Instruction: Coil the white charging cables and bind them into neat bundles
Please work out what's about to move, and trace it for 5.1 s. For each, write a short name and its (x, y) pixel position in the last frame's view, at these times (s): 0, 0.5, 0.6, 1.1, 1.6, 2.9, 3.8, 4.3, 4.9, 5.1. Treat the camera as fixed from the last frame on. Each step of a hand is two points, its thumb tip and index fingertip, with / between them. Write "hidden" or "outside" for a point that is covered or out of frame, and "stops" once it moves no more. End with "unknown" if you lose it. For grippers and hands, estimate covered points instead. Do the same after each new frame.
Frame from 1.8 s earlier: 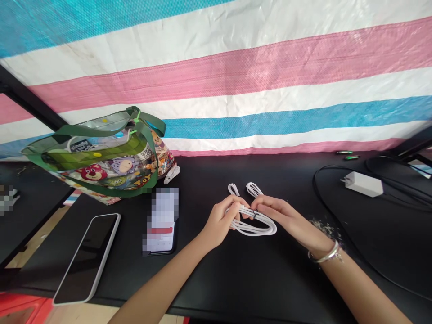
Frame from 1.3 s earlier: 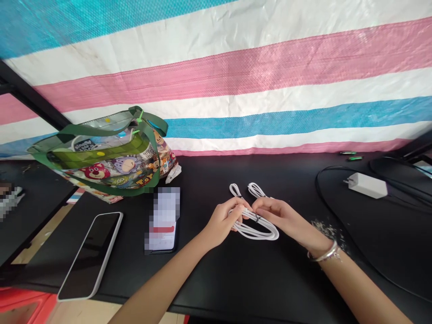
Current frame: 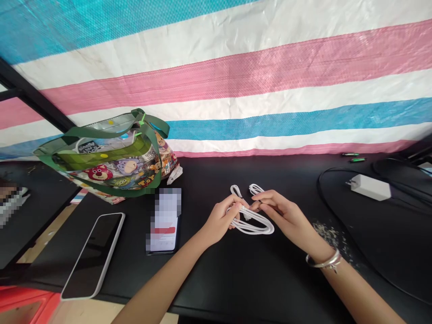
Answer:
white coiled charging cable: (252, 221) (251, 219) (251, 219) (252, 220) (253, 223) (247, 214) (250, 214) stops
left hand: (243, 203)/(246, 211) (242, 201)/(244, 208) (243, 201)/(245, 209) (244, 202)/(247, 210) (246, 203)/(250, 211) (235, 194)/(240, 205) (239, 202)/(248, 203) (245, 207)/(251, 213) (254, 224)/(253, 215) (250, 220)/(252, 216)
right hand: (256, 202)/(251, 200) (260, 202)/(257, 205) (259, 202)/(256, 206) (256, 205)/(256, 211) (254, 209)/(254, 214) (250, 210)/(249, 207) (248, 205)/(252, 206) stops

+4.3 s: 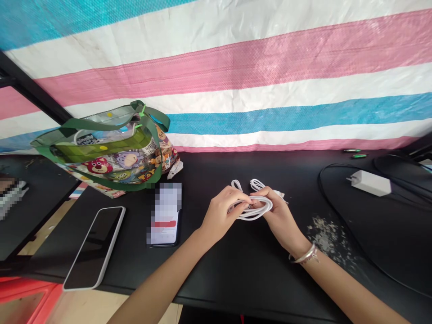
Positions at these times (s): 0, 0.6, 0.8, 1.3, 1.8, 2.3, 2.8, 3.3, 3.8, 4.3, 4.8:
white coiled charging cable: (252, 208) (251, 208) (252, 208) (250, 205) (245, 199) (243, 197) (245, 197) (244, 199) (248, 199) stops
left hand: (246, 201)/(252, 207) (254, 217)/(253, 208) (251, 213)/(253, 209) (253, 213)/(250, 209) (246, 205)/(245, 203) (240, 201)/(243, 201) (237, 204)/(242, 205) (241, 205)/(247, 193) (249, 205)/(251, 188) (247, 198)/(250, 187) (250, 199)/(245, 189)
right hand: (250, 199)/(251, 201) (251, 197)/(253, 200) (251, 197)/(251, 199) (249, 198)/(251, 199) (250, 201)/(246, 194) (246, 205)/(247, 209) (247, 204)/(242, 206) (251, 199)/(250, 207) (259, 192)/(262, 200) (260, 192)/(263, 199) (262, 190)/(266, 198)

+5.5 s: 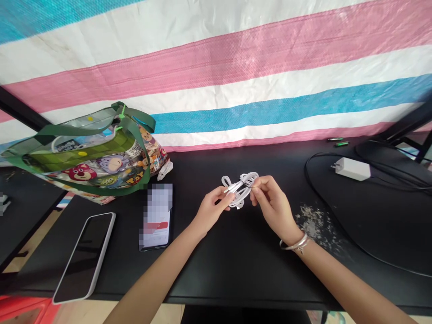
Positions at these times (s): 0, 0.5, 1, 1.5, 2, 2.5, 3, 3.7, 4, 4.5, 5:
left hand: (242, 192)/(234, 199) (252, 213)/(244, 204) (244, 198)/(241, 202) (244, 198)/(243, 203) (244, 200)/(242, 206) (247, 202)/(238, 210) (241, 195)/(236, 202) (240, 193)/(237, 203) (239, 192)/(237, 204) (244, 205)/(248, 206) (241, 205)/(240, 195)

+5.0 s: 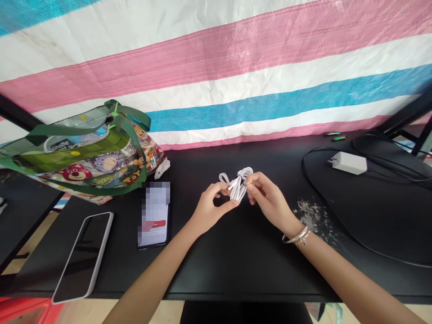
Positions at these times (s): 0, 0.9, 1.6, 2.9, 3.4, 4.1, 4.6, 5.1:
white coiled charging cable: (238, 188) (238, 190) (231, 196) (232, 194) (233, 196) (235, 193) (238, 185) (237, 187)
left hand: (237, 202)/(236, 192) (241, 206)/(235, 184) (240, 199)/(241, 193) (229, 195)/(234, 194) (227, 193)/(234, 194) (241, 205)/(233, 202) (237, 200)/(234, 207) (232, 195)/(229, 201)
right hand: (245, 182)/(247, 188) (247, 184)/(247, 191) (238, 197)/(240, 204) (235, 194)/(244, 207) (233, 195)/(240, 204) (238, 185)/(248, 199) (241, 182)/(248, 194) (239, 186)/(250, 202)

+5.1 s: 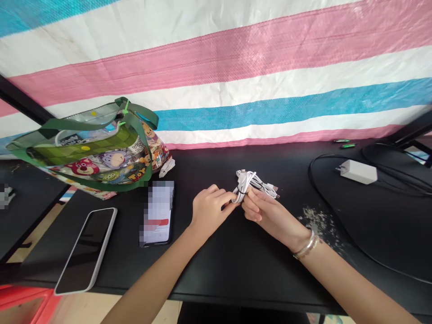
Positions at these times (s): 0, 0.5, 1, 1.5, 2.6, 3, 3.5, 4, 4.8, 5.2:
white coiled charging cable: (243, 190) (241, 203) (240, 202) (242, 194) (241, 196) (239, 194) (233, 196) (235, 199) (234, 206) (237, 199)
left hand: (236, 197)/(233, 204) (225, 194)/(235, 193) (239, 200)/(241, 201) (241, 199)/(242, 201) (241, 201)/(243, 202) (238, 200)/(240, 201) (237, 192)/(233, 194) (243, 194)/(235, 197) (244, 197)/(238, 203) (238, 202)/(241, 199)
right hand: (246, 189)/(256, 206) (234, 208)/(242, 214) (239, 197)/(239, 208) (243, 188)/(244, 197) (243, 187)/(248, 194) (241, 189)/(244, 196) (239, 195)/(241, 191) (239, 199)/(237, 201) (238, 200)/(242, 207) (239, 193)/(245, 200)

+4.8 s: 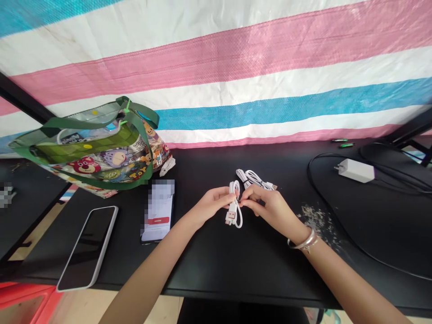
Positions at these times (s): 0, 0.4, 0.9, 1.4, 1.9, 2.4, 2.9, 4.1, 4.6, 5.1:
white coiled charging cable: (234, 203) (237, 196) (238, 194) (229, 185) stops
white bundled charging cable: (259, 181) (259, 181) (259, 181) (259, 181) (259, 181) (259, 181) (259, 181) (258, 185) (249, 187) (250, 187)
left hand: (243, 194)/(238, 201) (238, 199)/(241, 197) (239, 197)/(243, 199) (230, 183)/(227, 184) (230, 182)/(228, 183) (233, 183)/(229, 185) (232, 184)/(227, 181) (220, 179)/(224, 170) (221, 180)/(229, 176) (216, 180)/(225, 180)
right hand: (237, 198)/(242, 205) (239, 191)/(245, 198) (244, 188)/(246, 197) (249, 185)/(237, 188) (245, 192)/(235, 192) (241, 192)/(235, 194) (237, 191)/(242, 192) (260, 183)/(255, 182) (253, 185)/(242, 184) (263, 180)/(256, 182)

